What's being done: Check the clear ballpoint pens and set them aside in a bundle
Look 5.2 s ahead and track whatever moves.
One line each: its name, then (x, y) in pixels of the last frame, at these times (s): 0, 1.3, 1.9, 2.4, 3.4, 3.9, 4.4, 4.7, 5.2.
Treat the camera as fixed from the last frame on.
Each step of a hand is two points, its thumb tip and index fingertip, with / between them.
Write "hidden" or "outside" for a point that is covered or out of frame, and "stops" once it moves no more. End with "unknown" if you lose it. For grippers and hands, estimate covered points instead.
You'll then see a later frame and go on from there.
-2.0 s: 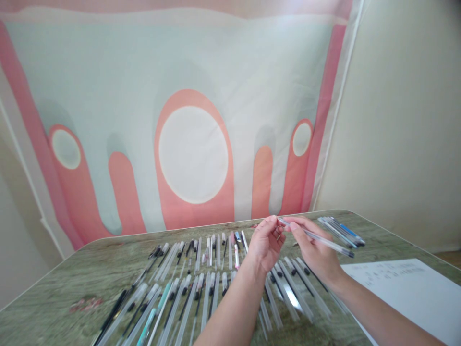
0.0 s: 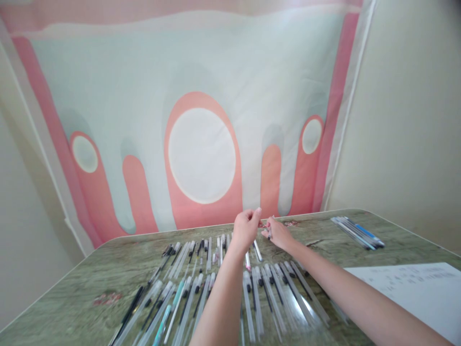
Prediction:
clear ballpoint pen with dark end: hidden (323, 231) (323, 231) (321, 236) (285, 234) (286, 237) (277, 227) (268, 224) (324, 218)
clear pen cap: hidden (280, 220) (288, 221) (288, 220) (264, 217) (264, 218) (258, 214) (249, 210) (306, 206)
left hand: (260, 210)/(261, 224) (274, 213)/(279, 220) (285, 216)/(284, 218) (297, 221)/(284, 216) (282, 218)/(260, 210) (281, 219)/(262, 211) (274, 212)/(254, 206) (260, 207)/(245, 202) (259, 208)/(261, 212)
right hand: (266, 233)/(267, 227) (318, 217)/(294, 219) (313, 219)/(303, 217) (306, 223)/(301, 223) (290, 241)/(289, 240) (289, 243)/(290, 242) (284, 236)/(282, 235) (284, 240)/(277, 238) (328, 222)/(332, 226)

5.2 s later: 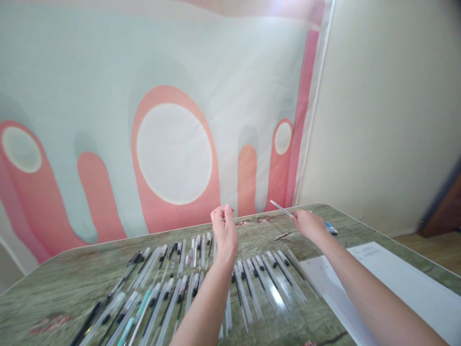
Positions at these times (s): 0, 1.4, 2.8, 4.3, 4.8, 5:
clear ballpoint pen with dark end: (290, 214) (310, 223) hidden hidden hidden hidden
white pen: hidden hidden (231, 245) (248, 237) (249, 242) (251, 242)
left hand: (228, 208)/(231, 211) (233, 208)/(242, 227) (214, 227)/(218, 228) (237, 226)/(241, 229) (218, 213)/(220, 215) (210, 209)/(212, 211)
right hand: (293, 217)/(296, 221) (319, 232)/(319, 230) (230, 245)/(232, 235) (245, 239)/(244, 239) (245, 246)/(248, 245) (248, 246)/(250, 246)

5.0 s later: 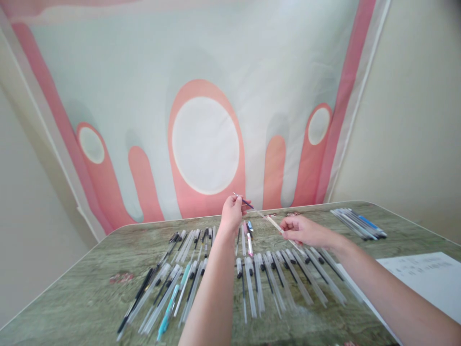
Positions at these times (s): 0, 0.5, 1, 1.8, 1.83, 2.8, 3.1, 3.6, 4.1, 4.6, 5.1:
thin pen refill: (251, 206) (250, 205) (249, 205) (251, 206) (252, 206) (268, 202) stops
left hand: (242, 197)/(243, 199) (240, 196)/(241, 197) (239, 197)/(240, 198) (242, 196)/(243, 198) (242, 196)/(244, 198) (254, 213)/(256, 214) (254, 225)/(258, 226) (253, 230)/(258, 229) (255, 232)/(258, 230) (255, 234)/(258, 232) (258, 236)/(262, 231)
right hand: (282, 236)/(283, 236) (282, 237)/(283, 237) (283, 237)/(283, 237) (282, 237)/(283, 237) (281, 237)/(283, 237) (281, 226)/(281, 227) stops

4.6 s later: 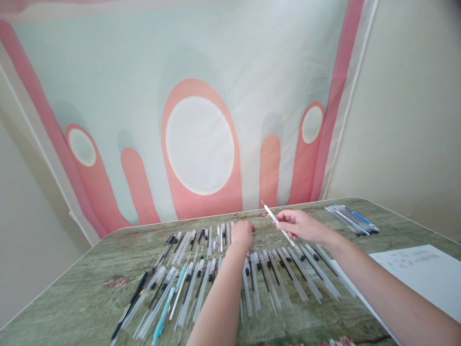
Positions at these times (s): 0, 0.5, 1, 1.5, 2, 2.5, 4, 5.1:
white pen: (279, 226) (279, 224) (280, 226) (282, 224) (286, 220) (286, 222) (281, 212) (281, 212)
small pen tip cone: hidden hidden hidden (263, 216) (264, 213) (266, 216) (260, 201) (261, 201)
left hand: (251, 234)/(255, 232) (254, 236)/(258, 230) (252, 236)/(256, 234) (262, 229)/(264, 224) (265, 216)/(262, 212) (267, 218)/(265, 214) (263, 204)/(263, 201) (262, 204)/(262, 200)
right hand: (276, 226)/(276, 226) (277, 226)/(276, 226) (276, 226)/(276, 226) (280, 225)/(279, 226) (289, 226)/(284, 225) (289, 228)/(287, 229) (281, 213)/(287, 214) (280, 212)/(283, 217)

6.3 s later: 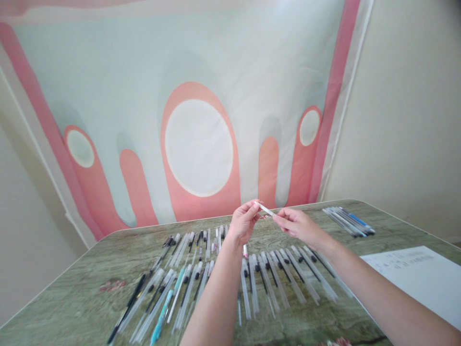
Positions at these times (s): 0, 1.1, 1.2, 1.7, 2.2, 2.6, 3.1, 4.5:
white pen: (277, 217) (376, 237) (379, 251) (382, 258) (381, 260) (381, 260) (390, 259) (249, 226)
small pen tip cone: (256, 203) (344, 245) (345, 254) hidden hidden hidden hidden hidden
left hand: (259, 206)/(260, 204) (247, 201)/(249, 209) (251, 204)/(251, 209) (260, 203)/(259, 206) (258, 202)/(256, 205) (258, 202)/(257, 205) (257, 202)/(257, 205) (227, 200)/(228, 210)
right hand: (274, 217)/(279, 225) (350, 237)/(348, 241) (355, 251)/(353, 254) (357, 260)/(358, 266) (360, 263)/(360, 268) (358, 261)/(359, 266) (361, 259)/(360, 262) (245, 225)/(242, 220)

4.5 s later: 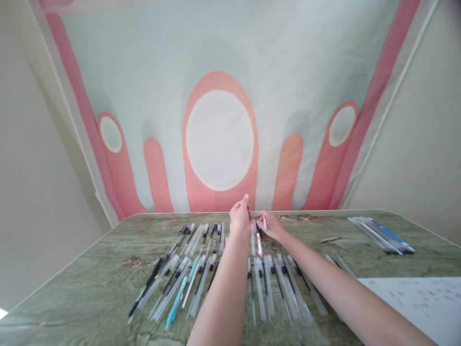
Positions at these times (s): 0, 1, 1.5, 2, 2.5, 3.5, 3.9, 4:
white pen: (265, 224) (303, 233) (308, 250) (304, 258) (304, 256) (285, 237) (282, 240) (282, 241)
blue and white pen cap: hidden (284, 220) (272, 227) (272, 228) (280, 230) (263, 221) (264, 225) (265, 226)
left hand: (248, 195)/(248, 206) (289, 224)/(287, 224) (270, 224)/(272, 227) (269, 224)/(268, 226) (275, 225)/(276, 227) (266, 222)/(260, 219) (259, 221)/(259, 222) (259, 221)/(259, 223)
right hand: (261, 222)/(258, 217) (291, 231)/(287, 219) (292, 235)/(284, 222) (290, 246)/(286, 244) (288, 242)/(286, 240) (291, 241)/(285, 239) (287, 246)/(276, 238) (286, 246)/(276, 238)

